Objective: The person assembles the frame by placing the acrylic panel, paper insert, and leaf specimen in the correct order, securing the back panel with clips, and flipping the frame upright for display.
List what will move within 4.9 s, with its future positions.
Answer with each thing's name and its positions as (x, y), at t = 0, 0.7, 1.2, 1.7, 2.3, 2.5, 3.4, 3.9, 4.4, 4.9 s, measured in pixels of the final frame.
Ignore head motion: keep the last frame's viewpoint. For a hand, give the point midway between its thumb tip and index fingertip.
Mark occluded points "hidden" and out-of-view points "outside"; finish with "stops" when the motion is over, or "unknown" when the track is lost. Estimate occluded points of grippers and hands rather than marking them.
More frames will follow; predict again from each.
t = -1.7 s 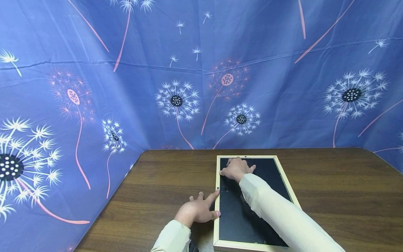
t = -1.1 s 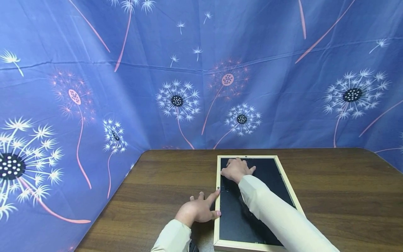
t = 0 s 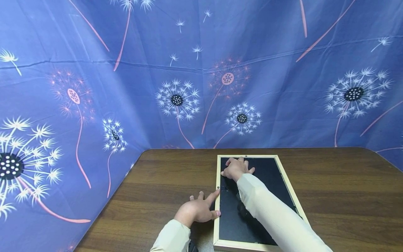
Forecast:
right hand: (228, 171) (232, 174) (233, 179) (233, 187) (229, 201) stops

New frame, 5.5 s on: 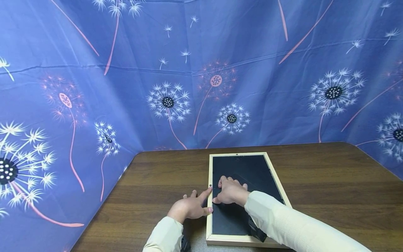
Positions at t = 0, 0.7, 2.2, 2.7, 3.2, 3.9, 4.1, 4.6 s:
right hand: (221, 197) (221, 197) (272, 169) (275, 173) (276, 176) stops

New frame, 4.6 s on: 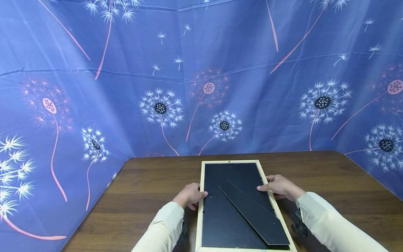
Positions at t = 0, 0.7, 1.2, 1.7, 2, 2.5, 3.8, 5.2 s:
wooden picture frame with leaves: (237, 202) (241, 195) (242, 187) (244, 179) (244, 173) (243, 165) (244, 152) (247, 152)
left hand: (208, 196) (212, 182) (210, 174) (210, 167) (209, 161) (209, 154) (208, 149) (209, 116)
right hand: (266, 185) (272, 176) (276, 168) (278, 159) (279, 152) (281, 143) (288, 138) (288, 136)

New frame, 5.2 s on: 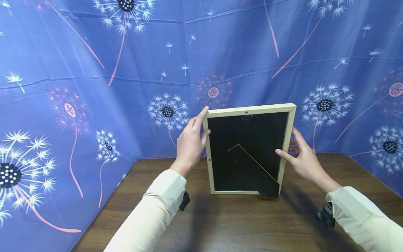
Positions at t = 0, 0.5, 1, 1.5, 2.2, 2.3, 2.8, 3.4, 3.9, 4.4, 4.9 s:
wooden picture frame with leaves: (248, 152) (248, 152) (248, 152) (248, 152) (249, 153) (249, 153) (251, 154) (256, 154) (260, 153) stops
left hand: (212, 118) (213, 119) (213, 119) (213, 121) (212, 123) (212, 123) (212, 127) (217, 134) (221, 139) (225, 142) (224, 143)
right hand: (289, 137) (289, 136) (294, 150) (275, 172) (270, 181) (270, 182) (272, 188) (275, 195) (278, 200) (278, 202) (272, 205)

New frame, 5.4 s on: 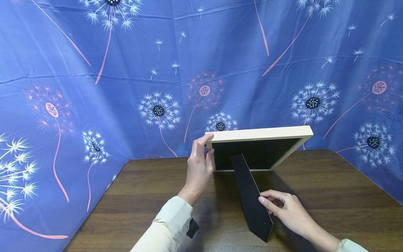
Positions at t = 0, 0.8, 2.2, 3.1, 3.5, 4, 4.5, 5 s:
wooden picture frame with leaves: (254, 150) (253, 150) (255, 148) (257, 150) (258, 150) (261, 150) (262, 155) (262, 155)
left hand: (216, 142) (208, 140) (217, 150) (220, 155) (221, 160) (232, 167) (237, 173) (231, 178)
right hand: (264, 199) (314, 152) (307, 127) (308, 122) (296, 132) (303, 127) (303, 126) (295, 134)

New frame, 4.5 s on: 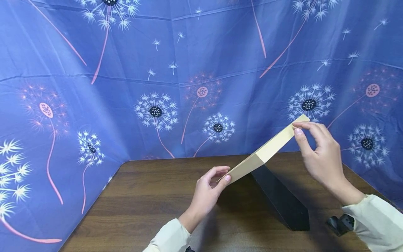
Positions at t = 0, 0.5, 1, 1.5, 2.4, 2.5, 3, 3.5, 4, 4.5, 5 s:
wooden picture frame with leaves: (259, 156) (259, 156) (260, 157) (260, 157) (258, 159) (257, 160) (251, 163) (248, 168) (246, 171) stops
left hand: (235, 174) (229, 179) (240, 188) (243, 189) (248, 195) (250, 197) (253, 203) (227, 177) (209, 168) stops
right hand: (300, 127) (292, 136) (300, 130) (298, 138) (294, 142) (296, 141) (301, 138) (299, 133) (298, 132) (300, 145) (297, 142)

